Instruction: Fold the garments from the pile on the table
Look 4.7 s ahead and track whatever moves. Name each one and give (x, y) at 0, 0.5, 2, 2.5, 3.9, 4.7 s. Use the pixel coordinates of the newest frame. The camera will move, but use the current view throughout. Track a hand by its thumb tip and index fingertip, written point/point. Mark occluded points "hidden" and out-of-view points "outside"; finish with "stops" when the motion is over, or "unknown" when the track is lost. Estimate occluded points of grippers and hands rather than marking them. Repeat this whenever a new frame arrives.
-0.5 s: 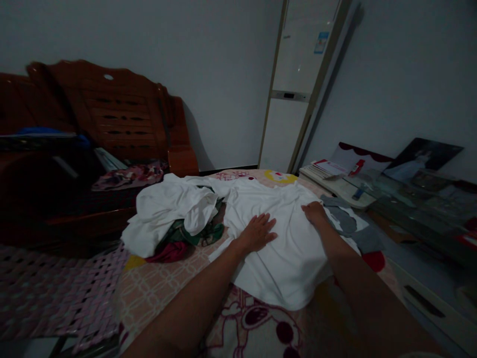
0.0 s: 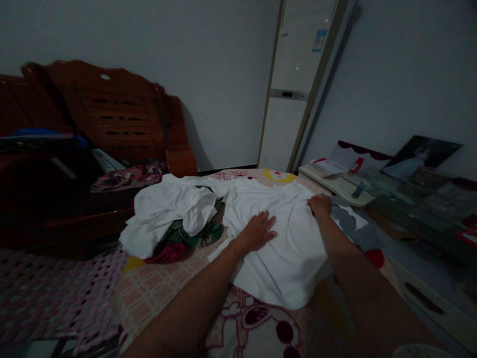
left hand: (275, 235)/(275, 219) (275, 232)/(275, 216) (228, 227)/(229, 222) (230, 238)/(227, 227) (222, 241)/(220, 249) (267, 249)/(269, 236)
right hand: (307, 197)/(308, 196) (317, 192)/(317, 191) (274, 255)/(269, 248) (247, 290)/(246, 282) (246, 299)/(244, 302) (355, 245)/(351, 246)

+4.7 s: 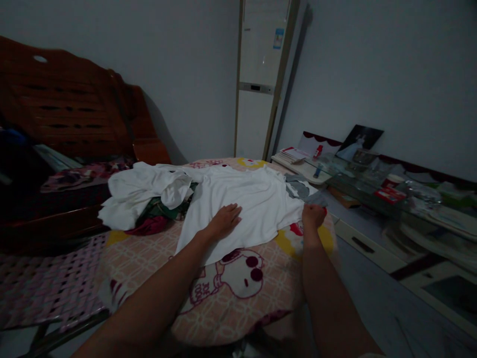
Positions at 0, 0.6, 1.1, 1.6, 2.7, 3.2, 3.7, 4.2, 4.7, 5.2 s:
left hand: (240, 218)/(241, 210) (261, 241)/(262, 230) (260, 238)/(262, 239) (266, 245)/(263, 248) (259, 238)/(264, 225) (259, 238)/(264, 225) (212, 209)/(213, 205) (192, 219)/(183, 219) (192, 222)/(187, 214) (189, 216)/(187, 209)
right hand: (307, 207)/(306, 209) (311, 198)/(311, 196) (319, 205)/(319, 201) (320, 210)/(320, 207) (288, 180)/(287, 181) (267, 192)/(268, 190) (248, 215)/(247, 210) stops

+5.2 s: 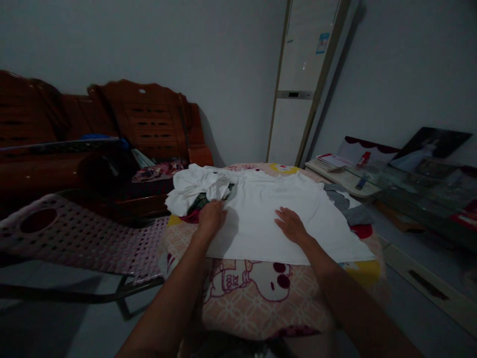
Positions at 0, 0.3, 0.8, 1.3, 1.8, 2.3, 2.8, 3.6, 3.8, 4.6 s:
white T-shirt: (282, 206) (283, 205) (283, 208) (283, 208) (288, 208) (287, 208) (291, 207) stops
left hand: (225, 211)/(224, 205) (237, 199)/(237, 198) (243, 192)/(243, 189) (239, 190)/(239, 187) (270, 185)/(271, 179) (249, 212)/(248, 210) (268, 214)/(270, 213) (253, 208)/(251, 202) (255, 212)/(253, 202) (258, 215)/(257, 203)
right hand: (276, 220)/(275, 212) (276, 220)/(275, 212) (277, 221)/(275, 213) (276, 221)/(274, 213) (277, 221)/(274, 213) (277, 221)/(275, 213) (279, 219)/(276, 213) (278, 223)/(275, 220) (279, 223)/(276, 220) (282, 237)/(277, 219)

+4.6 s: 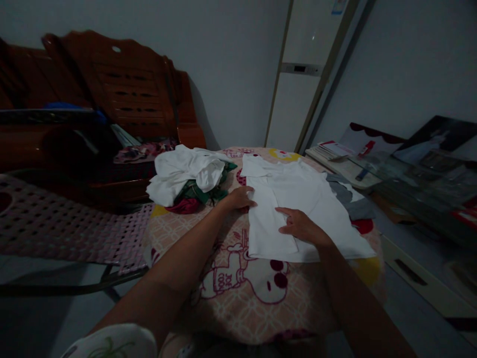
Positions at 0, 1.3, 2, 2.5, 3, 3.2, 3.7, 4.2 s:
left hand: (255, 206)/(254, 193) (260, 179)/(267, 168) (259, 175)/(261, 173) unknown
right hand: (280, 230)/(275, 211) (274, 203)/(276, 205) (273, 202)/(276, 206) (279, 201)/(279, 204) (281, 204)/(280, 205) (280, 203)/(281, 205) (268, 240)/(268, 244) (258, 258)/(259, 254)

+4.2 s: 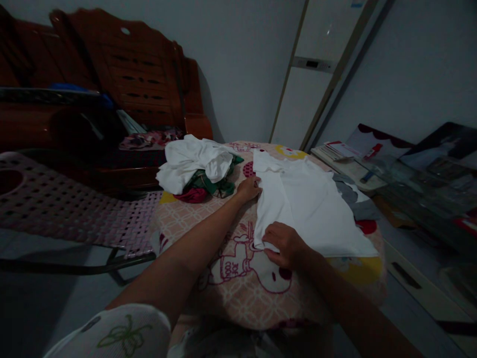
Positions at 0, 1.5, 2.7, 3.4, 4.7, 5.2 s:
white T-shirt: (303, 198) (298, 196) (297, 199) (292, 200) (298, 198) (297, 200)
left hand: (259, 191)/(259, 181) (281, 210)/(283, 212) (291, 231)/(295, 214) unknown
right hand: (263, 250)/(264, 246) (290, 226)/(288, 219) (307, 214)/(305, 216) (345, 213)/(350, 216) (321, 207)/(319, 210) (285, 214)/(290, 216)

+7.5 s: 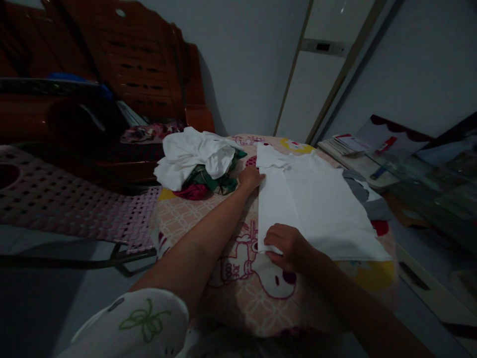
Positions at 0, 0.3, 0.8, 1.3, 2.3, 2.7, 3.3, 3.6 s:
right hand: (266, 253)/(267, 251) (267, 249)/(267, 254) (266, 243)/(263, 250) (270, 243)/(263, 243) (276, 249)/(263, 248) (264, 242)/(267, 250) (258, 248)/(259, 255) (257, 244)/(262, 248)

